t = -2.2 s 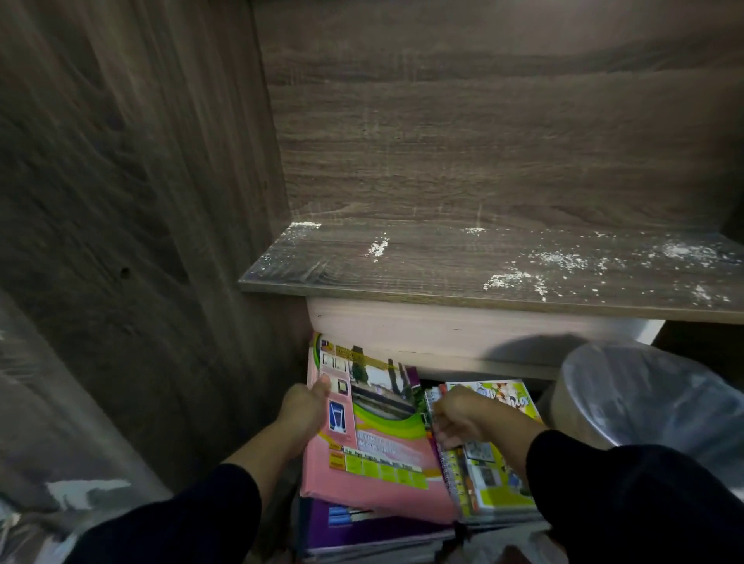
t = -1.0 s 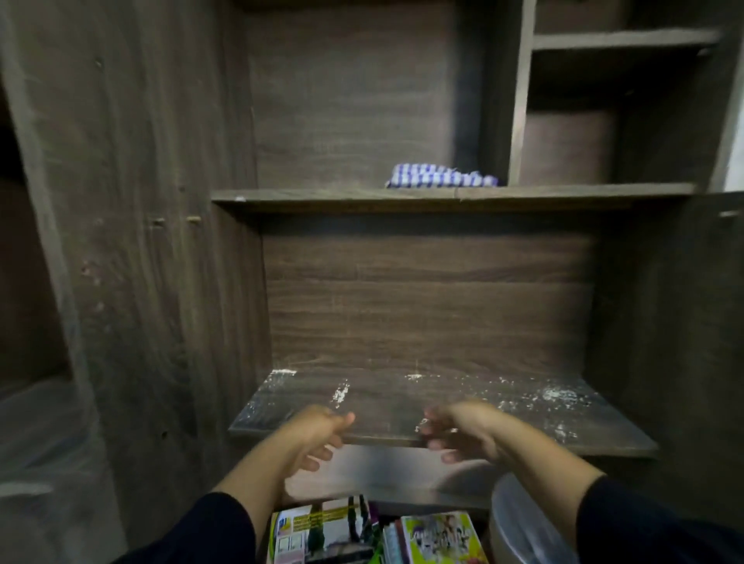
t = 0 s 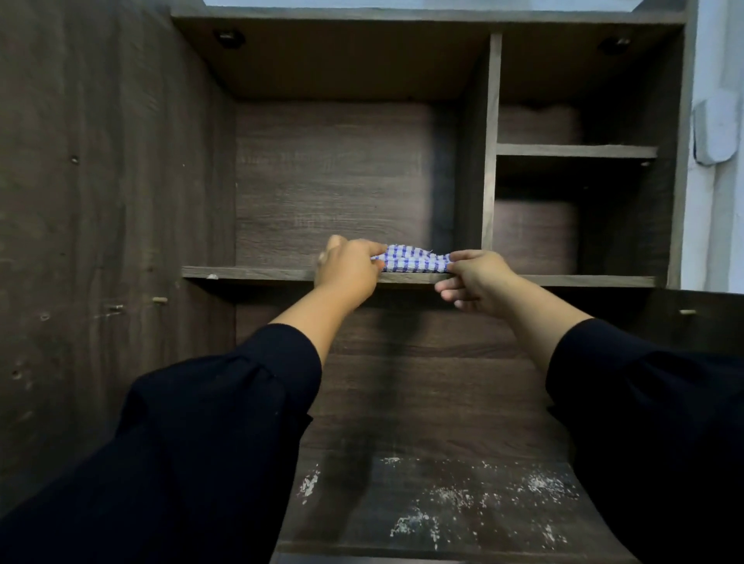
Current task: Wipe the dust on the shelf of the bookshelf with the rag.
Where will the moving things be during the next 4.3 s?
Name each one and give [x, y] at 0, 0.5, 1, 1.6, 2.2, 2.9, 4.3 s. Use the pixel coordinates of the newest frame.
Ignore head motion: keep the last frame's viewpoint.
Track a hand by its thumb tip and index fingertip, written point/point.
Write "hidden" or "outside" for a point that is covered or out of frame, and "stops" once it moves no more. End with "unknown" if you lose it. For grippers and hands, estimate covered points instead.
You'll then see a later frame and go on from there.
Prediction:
blue and white checkered rag: [413, 259] [406, 254] [372, 424] [252, 474] [370, 450] [278, 460] [299, 443]
left hand: [381, 256]/[382, 240] [369, 241]/[374, 246] [374, 407]/[373, 388] [275, 494]/[254, 468] [350, 456]/[352, 446] [282, 474]/[280, 460] [290, 444]/[295, 431]
right hand: [455, 265]/[446, 258] [455, 234]/[446, 236] [406, 363]/[399, 365] [423, 478]/[415, 474] [411, 466]/[402, 466] [372, 460]/[364, 457] [351, 458]/[342, 454]

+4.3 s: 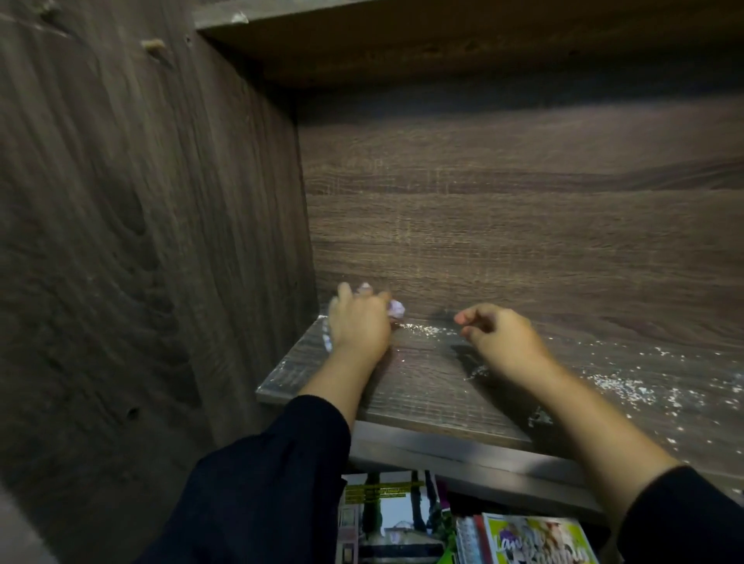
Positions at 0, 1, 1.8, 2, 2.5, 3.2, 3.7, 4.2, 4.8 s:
blue and white checkered rag: [391, 309] [338, 309] [343, 306] [340, 313] [358, 338] [309, 339] [341, 312] [534, 327] [418, 340]
left hand: [381, 308]/[386, 295] [339, 317]/[332, 307] [345, 317]/[329, 302] [332, 334]/[330, 308] [363, 362]/[346, 341] [320, 354]/[319, 348] [349, 312]/[327, 316] [521, 340]/[510, 323] [464, 332]/[454, 328]
right hand: [464, 328]/[452, 322] [474, 327]/[460, 320] [481, 324]/[468, 316] [478, 327]/[465, 318] [517, 313]/[499, 304] [510, 312]/[493, 304] [508, 323]/[492, 316] [565, 324]/[547, 315] [660, 325]/[639, 318]

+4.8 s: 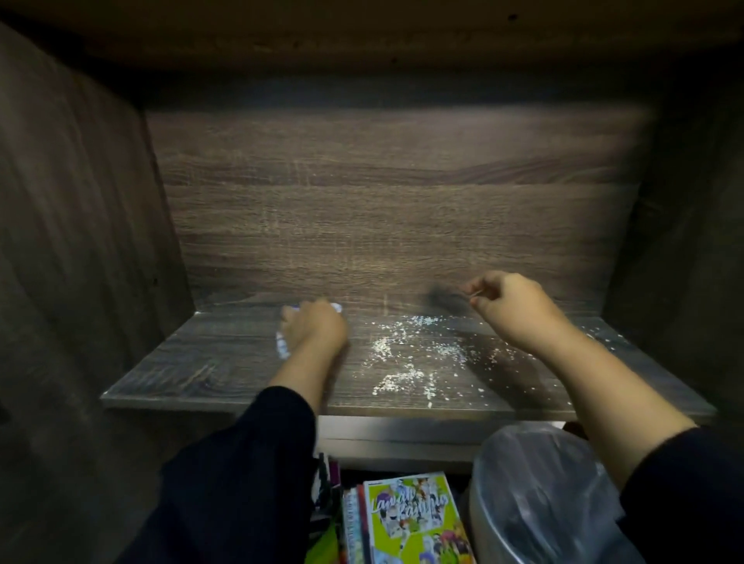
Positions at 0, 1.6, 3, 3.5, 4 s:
blue and white checkered rag: [291, 328] [377, 276] [460, 313] [540, 317] [594, 330]
trash bin with plastic liner: [543, 502] [543, 502] [564, 537] [561, 529] [558, 521]
left hand: [333, 316]/[327, 314] [380, 296]/[379, 285] [453, 311]/[447, 315] [535, 308]/[528, 300] [594, 322]/[591, 312]
right hand: [472, 296]/[459, 292] [598, 386]/[588, 389] [642, 520]/[641, 513] unknown

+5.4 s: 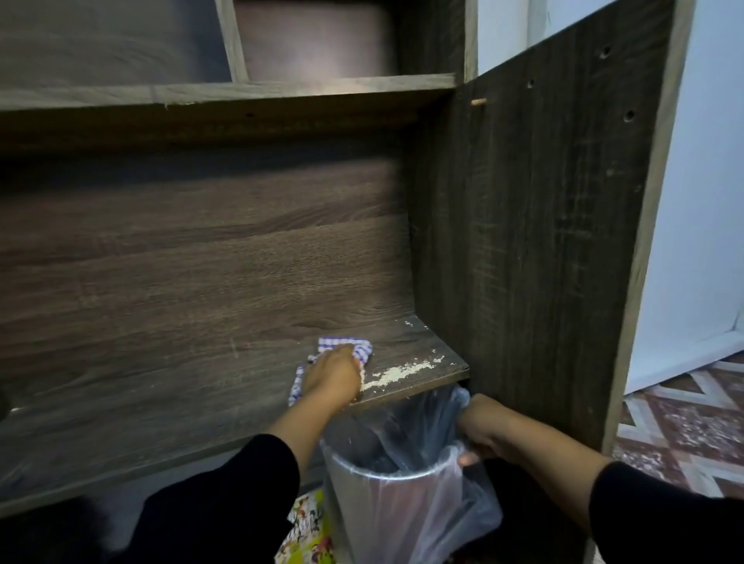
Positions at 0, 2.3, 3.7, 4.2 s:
blue and white checkered rag: [341, 351] [437, 353] [355, 349] [318, 342]
trash bin with plastic liner: [401, 479] [403, 455] [405, 478] [402, 461]
left hand: [353, 360]/[349, 342] [424, 361]/[444, 349] [347, 334]/[363, 322] [328, 340]/[329, 335]

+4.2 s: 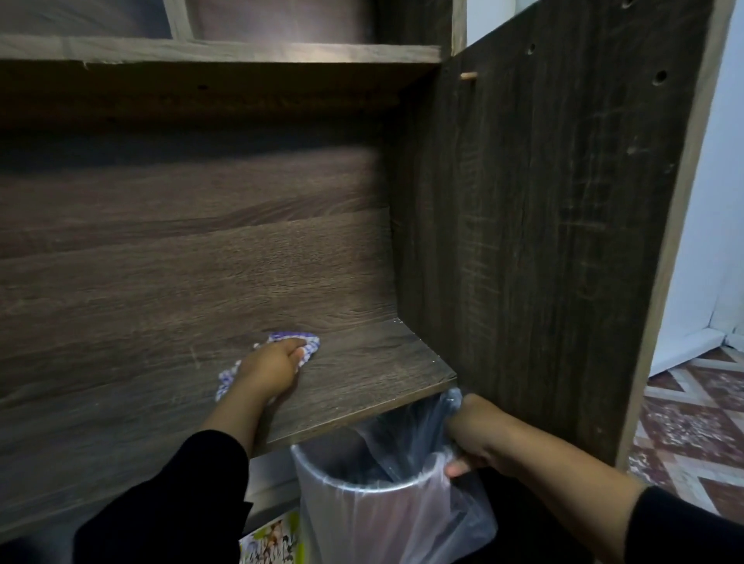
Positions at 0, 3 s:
blue and white checkered rag: [291, 349] [338, 357]
trash bin with plastic liner: [384, 486] [391, 523]
left hand: [302, 346]/[303, 340] [271, 382]/[274, 353]
right hand: [437, 431]/[428, 426] [383, 474]/[396, 467]

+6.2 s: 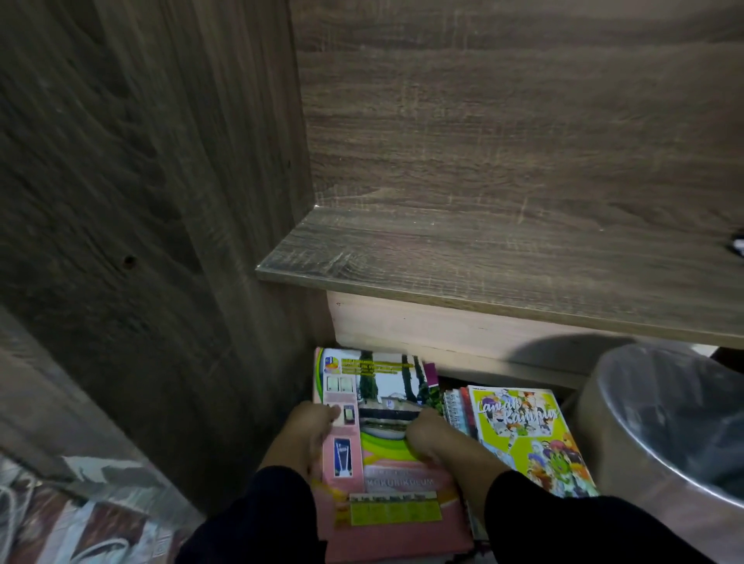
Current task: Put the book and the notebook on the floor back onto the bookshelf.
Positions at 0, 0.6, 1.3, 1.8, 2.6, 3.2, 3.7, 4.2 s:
pink book: [381, 449] [389, 449] [346, 365] [308, 103] [292, 132] [283, 122] stops
purple notebook: hidden [422, 547] [422, 547] [422, 547] [422, 547] [422, 547] [400, 492] [388, 460]
left hand: [339, 413]/[336, 419] [362, 371]/[360, 364] [322, 142]/[277, 141] [236, 56]/[226, 48] [261, 121]/[236, 108] [295, 344]/[293, 341] unknown
right hand: [416, 431]/[411, 431] [470, 387]/[472, 381] [532, 319]/[518, 297] [525, 318]/[501, 278] [509, 316]/[493, 254] [445, 456]/[425, 428] unknown

